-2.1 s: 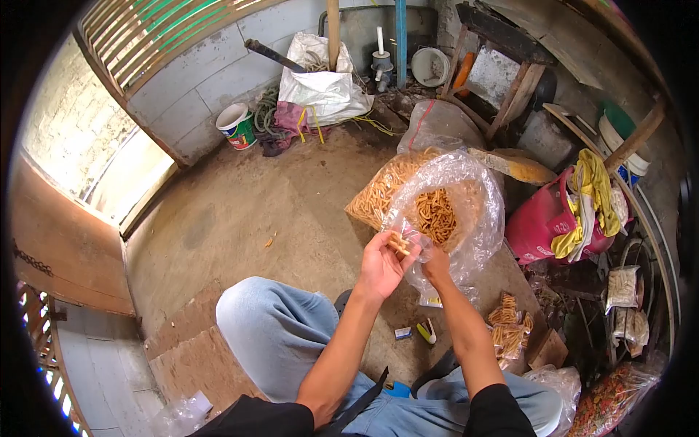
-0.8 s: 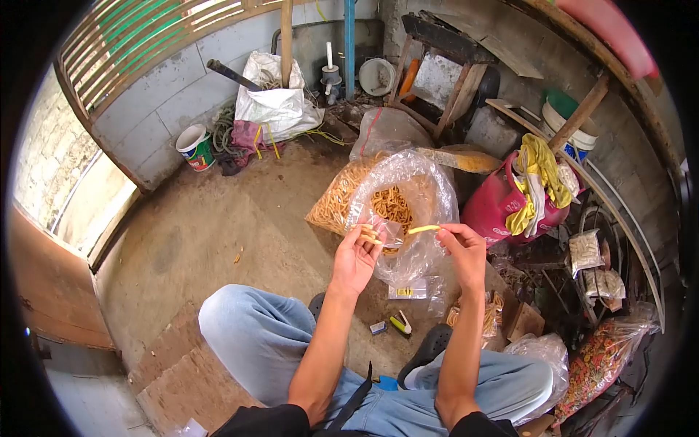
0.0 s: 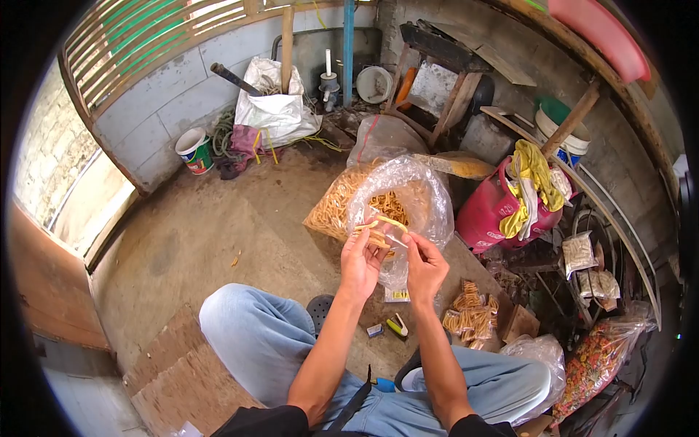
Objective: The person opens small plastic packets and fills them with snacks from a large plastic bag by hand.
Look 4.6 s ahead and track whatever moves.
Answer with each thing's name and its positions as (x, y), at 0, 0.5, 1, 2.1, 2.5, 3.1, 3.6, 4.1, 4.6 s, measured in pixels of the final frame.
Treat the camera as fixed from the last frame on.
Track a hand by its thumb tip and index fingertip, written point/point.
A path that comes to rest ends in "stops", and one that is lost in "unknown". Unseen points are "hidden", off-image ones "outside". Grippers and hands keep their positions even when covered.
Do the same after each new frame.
small clear plastic snack packet: (379, 237) (378, 234) (350, 240) (353, 240) (354, 239) (353, 240) (360, 240) (369, 224) (381, 220)
yellow snack stick: (391, 222) (373, 229) hidden hidden hidden hidden hidden hidden hidden
left hand: (366, 229)/(372, 219) (361, 228)/(373, 222) (338, 233)/(346, 230) (345, 233)/(348, 230) (341, 234)/(349, 230) (339, 233)/(347, 229) (346, 233)/(356, 227) (350, 217)/(367, 214) (355, 212)/(364, 205)
right hand: (408, 240)/(412, 235) (393, 248)/(392, 239) (406, 230)/(401, 225) (377, 228)/(379, 221) (391, 228)/(394, 226) (397, 236)/(398, 233) (397, 246)/(397, 243) (423, 226)/(422, 223) (451, 233)/(444, 226)

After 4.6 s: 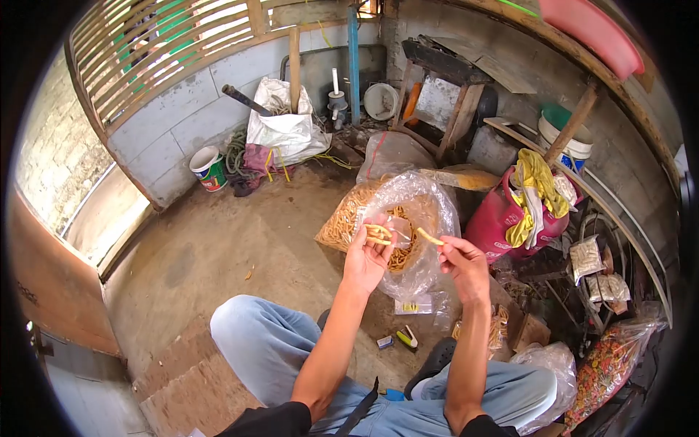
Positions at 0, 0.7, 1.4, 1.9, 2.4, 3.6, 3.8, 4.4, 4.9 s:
small clear plastic snack packet: (386, 234) (395, 245) (388, 249) (354, 246) (360, 247) (364, 251) (372, 251) (399, 252) (394, 248)
yellow snack stick: (429, 237) (394, 239) hidden hidden hidden hidden hidden hidden hidden
yellow snack stick: hidden hidden hidden hidden hidden (410, 235) (411, 256) (400, 244) hidden
left hand: (361, 227)/(370, 220) (385, 243)/(397, 237) (371, 240)/(382, 237) (344, 240)/(353, 234) (350, 240)/(360, 236) (351, 238)/(360, 235) (354, 238)/(366, 234) (382, 245)/(398, 240) (377, 242)/(394, 237)
right hand: (451, 244)/(445, 237) (410, 250)/(411, 245) (399, 262)/(398, 250) (440, 238)/(435, 234) (406, 256)/(405, 252) (419, 235)/(419, 232) (422, 256)/(423, 249) (414, 254)/(418, 246) (410, 257)/(410, 248)

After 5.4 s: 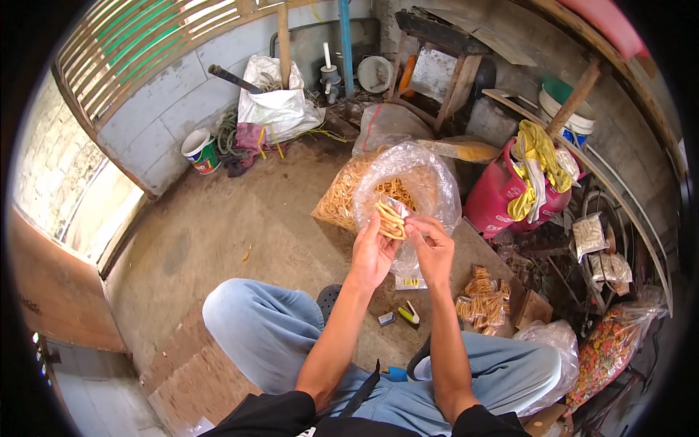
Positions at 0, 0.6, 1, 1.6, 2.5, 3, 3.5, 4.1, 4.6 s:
small clear plastic snack packet: (392, 219) (393, 219) (391, 217) (362, 214) stops
left hand: (374, 213)/(394, 206) (379, 217)/(390, 213) (377, 217)/(386, 214) (353, 212)/(360, 208) stops
right hand: (410, 231)/(408, 221) (411, 229)/(408, 222) (406, 231)/(401, 222) (441, 215)/(430, 212) (396, 226)/(394, 216) (397, 221)/(397, 219) (398, 218)/(397, 216) (406, 229)/(404, 223) (398, 235)/(403, 235)

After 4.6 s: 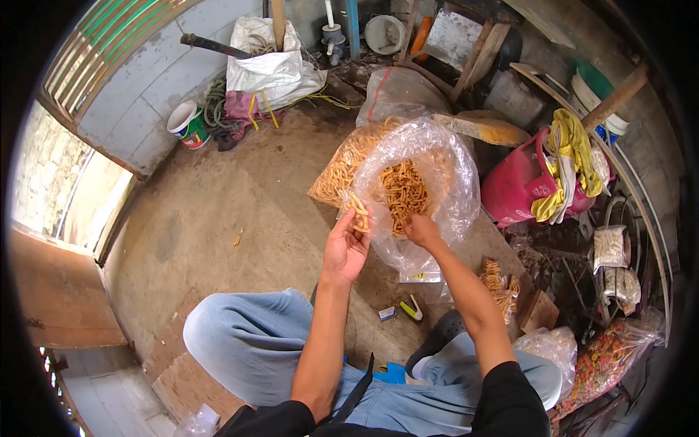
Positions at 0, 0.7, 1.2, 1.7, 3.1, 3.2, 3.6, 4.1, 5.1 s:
small clear plastic snack packet: (359, 213) (387, 222) (390, 227) (404, 236) (403, 237) (404, 237) (397, 231) (395, 228) (406, 237)
yellow snack stick: hidden (444, 212) (441, 251) (417, 230) hidden hidden hidden hidden hidden
curved yellow snack stick: hidden hidden hidden hidden hidden hidden (432, 235) (460, 231) (423, 243)
left hand: (350, 211)/(358, 203) (368, 219)/(380, 208) (371, 229)/(379, 218) (393, 243)/(399, 229) (397, 246)/(399, 224) (396, 247)/(400, 224) (385, 239)/(396, 225) (368, 231)/(394, 221) (386, 240)/(403, 223)
right hand: (406, 225)/(411, 224) (464, 225)/(459, 217) (463, 262)/(461, 250) (435, 250)/(433, 237) (434, 254)/(433, 237) (435, 256)/(433, 235) (446, 255)/(442, 240) (475, 246)/(466, 236) (448, 245)/(441, 232)

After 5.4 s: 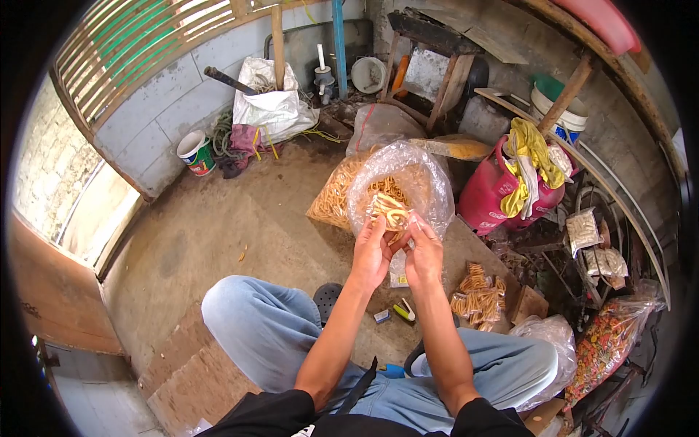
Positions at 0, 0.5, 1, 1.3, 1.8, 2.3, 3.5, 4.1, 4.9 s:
small clear plastic snack packet: (390, 212) (383, 209) (386, 215) (382, 214) (379, 216) (351, 223) (357, 216) (354, 213) (378, 215)
curved yellow snack stick: (394, 215) (381, 208) hidden hidden hidden hidden hidden hidden hidden
left hand: (381, 217)/(391, 208) (383, 218)/(387, 209) (370, 213)/(384, 204) (371, 214)/(382, 205) (367, 212)/(379, 206) (339, 216)/(348, 209) (345, 208)/(354, 205) (343, 208)/(352, 202) (365, 214)/(360, 200)
right hand: (416, 218)/(411, 212) (397, 224)/(396, 217) (403, 224)/(401, 221) (398, 227)/(396, 218) (395, 228)/(394, 218) (428, 211)/(425, 208) (391, 209)/(388, 205) (395, 211)/(395, 208) (420, 224)/(412, 218)

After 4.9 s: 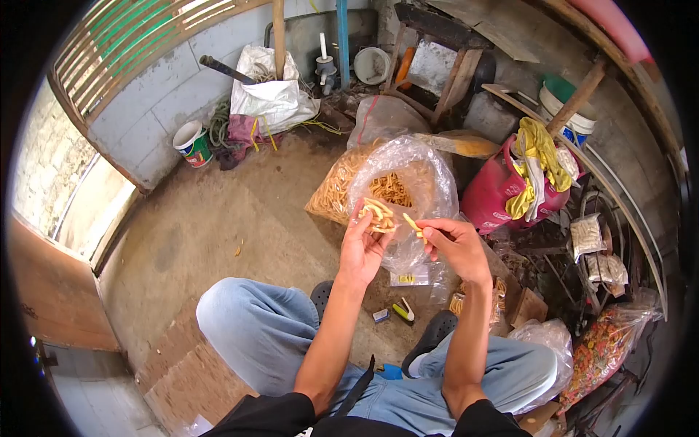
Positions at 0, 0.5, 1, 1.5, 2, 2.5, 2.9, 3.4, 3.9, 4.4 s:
small clear plastic snack packet: (381, 216) (390, 220) (388, 219) (393, 226) (392, 226) (392, 225) (396, 228) (391, 229) (382, 224) (392, 227)
left hand: (368, 215)/(363, 200) (378, 219)/(369, 201) (383, 221)/(371, 204) (397, 229)/(394, 212) (395, 227)/(392, 210) (388, 224)/(389, 209) (400, 234)/(394, 212) (402, 237)/(396, 214) (393, 228)/(384, 208) (382, 219)/(388, 209)
right hand: (427, 230)/(418, 223) (422, 223)/(415, 214) (420, 219)/(427, 210) (414, 221)/(419, 211) (418, 226)/(414, 224) (425, 219)/(424, 212) (429, 226)/(428, 216) (412, 231)/(412, 221) (409, 229)/(404, 222) (419, 221)/(416, 214)

